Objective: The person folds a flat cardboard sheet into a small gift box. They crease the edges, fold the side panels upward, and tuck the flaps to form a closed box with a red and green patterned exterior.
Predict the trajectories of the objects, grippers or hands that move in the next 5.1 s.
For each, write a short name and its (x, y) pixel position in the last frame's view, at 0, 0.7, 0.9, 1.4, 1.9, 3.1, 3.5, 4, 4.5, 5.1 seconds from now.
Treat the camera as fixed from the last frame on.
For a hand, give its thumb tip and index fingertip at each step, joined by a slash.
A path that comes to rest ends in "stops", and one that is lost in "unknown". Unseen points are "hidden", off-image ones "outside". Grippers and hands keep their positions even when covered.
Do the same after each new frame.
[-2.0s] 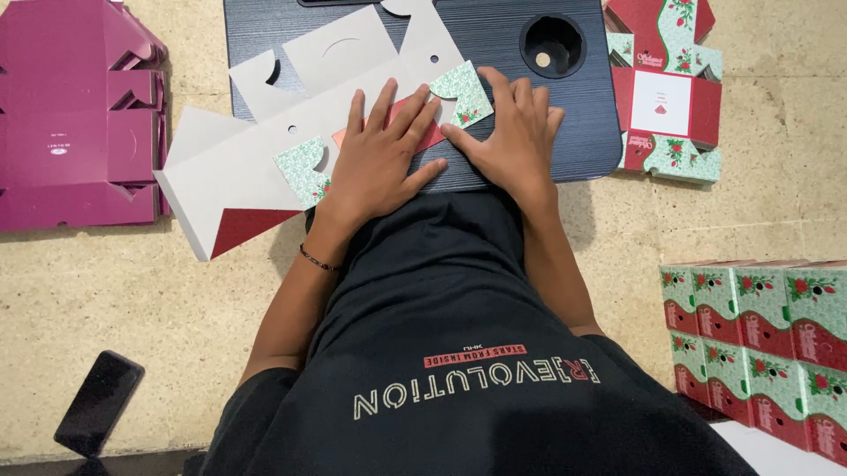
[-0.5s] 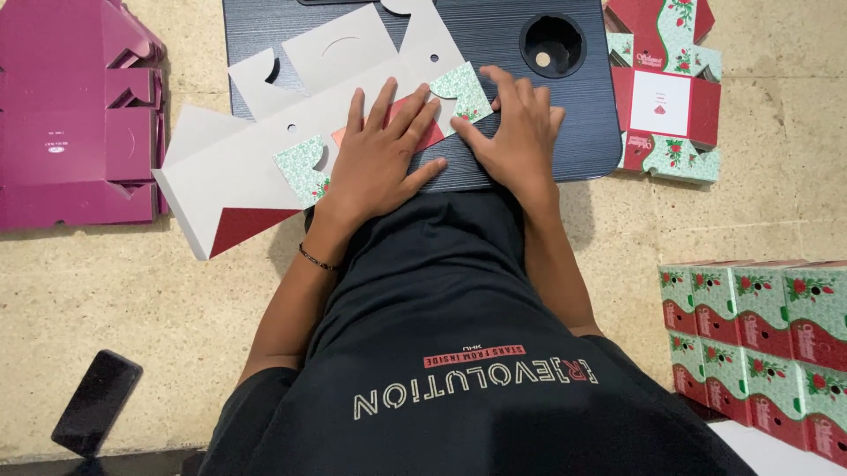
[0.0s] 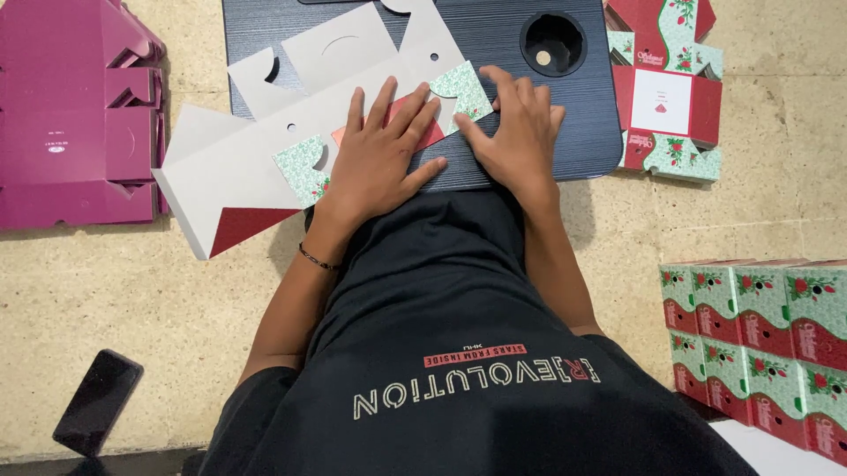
red and green patterned cardboard gift box blank: (324, 119) (324, 107) (338, 69) (401, 44) (411, 46) (427, 57) stops
left hand: (446, 162)/(438, 97) (442, 171)/(435, 133) (435, 148)/(432, 136) (408, 113)/(412, 107) (422, 153)/(421, 96) (414, 139)/(398, 85) stops
right hand: (458, 116)/(480, 73) (471, 122)/(485, 125) (485, 123)/(493, 137) (470, 146)/(473, 145) (484, 128)/(486, 122) (421, 175)/(448, 149) (425, 155)/(449, 132) (433, 141)/(453, 131) (439, 133)/(458, 130) (431, 150)/(459, 133)

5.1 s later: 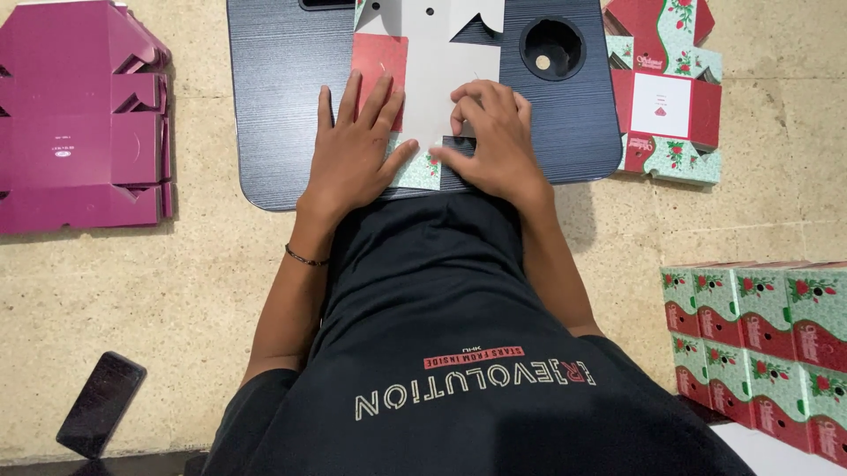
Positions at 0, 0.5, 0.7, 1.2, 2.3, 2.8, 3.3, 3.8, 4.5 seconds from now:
red and green patterned cardboard gift box blank: (427, 59) (427, 59) (427, 59) (427, 59) (428, 59) (431, 60) (436, 60) (463, 48) (470, 68)
left hand: (417, 144)/(399, 88) (417, 144)/(399, 88) (416, 144)/(400, 89) (416, 145)/(400, 87) (417, 144)/(401, 88) (432, 185)/(403, 87) (398, 194)/(399, 92) (396, 140)/(407, 97) (434, 162)/(396, 76)
right hand: (432, 153)/(459, 136) (431, 154)/(460, 136) (429, 184)/(455, 137) (429, 182)/(457, 135) (431, 164)/(460, 131) (435, 153)/(461, 109) (476, 104)/(511, 42) (497, 92)/(489, 73) (450, 127)/(441, 95)

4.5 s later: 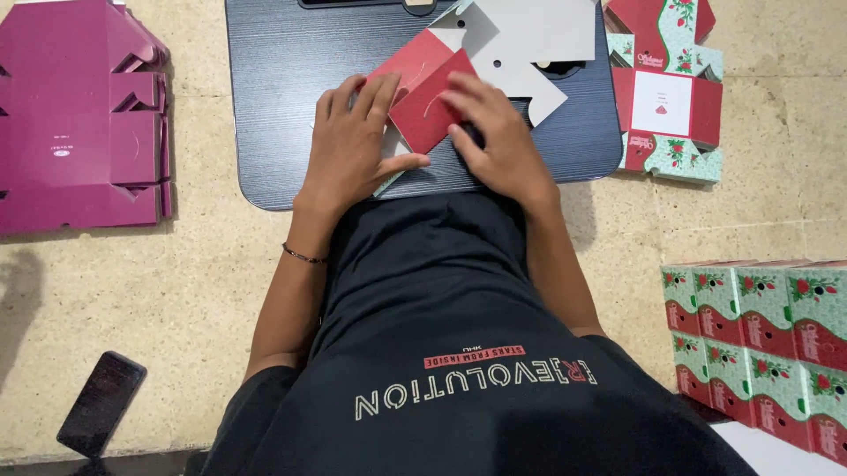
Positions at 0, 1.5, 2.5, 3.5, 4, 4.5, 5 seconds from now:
left hand: (434, 161)/(396, 75) (410, 135)/(410, 95) stops
right hand: (450, 126)/(441, 93) (419, 151)/(448, 85) (426, 145)/(452, 85) (425, 136)/(450, 82) (426, 140)/(445, 84) (426, 141)/(445, 91) (420, 145)/(439, 96)

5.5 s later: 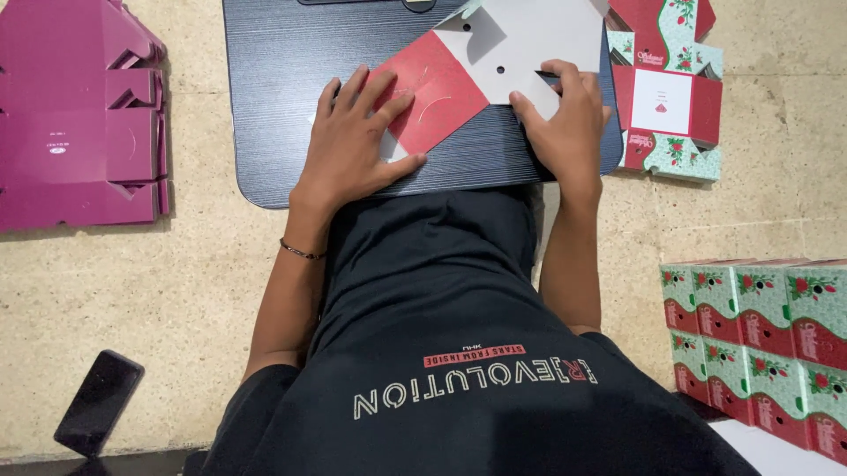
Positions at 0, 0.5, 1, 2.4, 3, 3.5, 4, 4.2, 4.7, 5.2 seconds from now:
red and green patterned cardboard gift box blank: (467, 73) (441, 97) (443, 112) (441, 116) (445, 110) (446, 109) (446, 97) stops
left hand: (425, 158)/(409, 99) (373, 183)/(372, 135) (366, 118)/(333, 78) (450, 156)/(447, 116) (366, 161)/(377, 164) (142, 81)/(184, 112) (144, 24)/(138, 57) outside/(210, 22) (411, 105)/(414, 65) (451, 155)/(456, 108)
right hand: (515, 96)/(539, 70) (506, 133)/(503, 122) (484, 125)/(493, 94) (446, 147)/(467, 95) (474, 133)/(479, 95) (474, 133)/(480, 97) (472, 134)/(481, 97) (472, 128)/(479, 94) (471, 134)/(475, 92) (470, 128)/(480, 85)

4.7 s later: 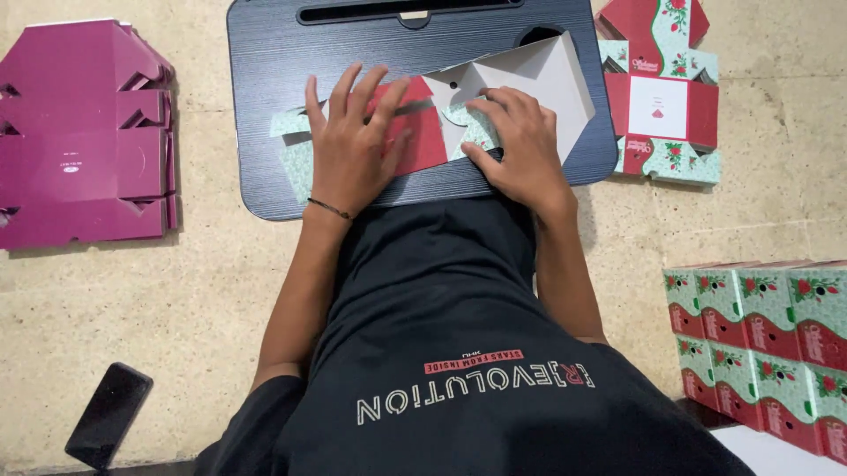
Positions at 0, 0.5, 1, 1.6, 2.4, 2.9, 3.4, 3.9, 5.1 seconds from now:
red and green patterned cardboard gift box blank: (439, 116) (440, 114) (441, 114) (439, 114) (437, 115) (437, 114) (437, 113) (437, 114) (407, 117)
left hand: (406, 120)/(406, 82) (446, 167)/(450, 121) (449, 172)/(457, 126) (447, 169)/(450, 122) (446, 170)/(448, 122) (447, 170)/(447, 121) (448, 170)/(448, 121) (446, 169)/(449, 121) (416, 163)/(408, 136)
right hand: (465, 146)/(467, 105) (464, 140)/(473, 99) (452, 145)/(472, 98) (451, 144)/(474, 93) (481, 133)/(502, 88) (483, 130)/(506, 87) (466, 133)/(484, 85) (447, 144)/(459, 99) (521, 161)/(523, 135)

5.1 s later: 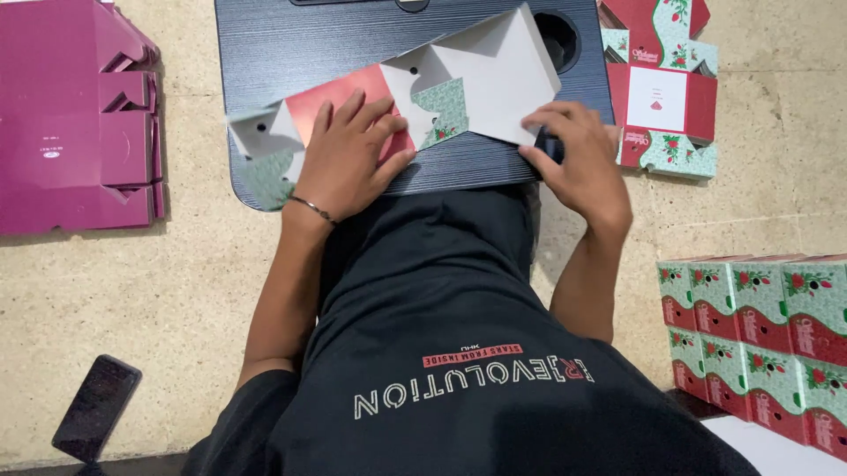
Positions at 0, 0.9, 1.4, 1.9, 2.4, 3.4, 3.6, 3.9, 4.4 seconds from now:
red and green patterned cardboard gift box blank: (404, 106) (382, 136) (375, 136) stops
left hand: (413, 153)/(405, 125) (443, 151)/(445, 109) (446, 162)/(440, 119) (449, 172)/(455, 128) stops
right hand: (520, 153)/(523, 126) (498, 98)/(490, 73) (450, 137)/(472, 84) (478, 114)/(472, 95) (455, 124)/(484, 61) (453, 128)/(477, 76) (498, 104)/(516, 59) (450, 126)/(487, 66) (465, 118)/(505, 55)

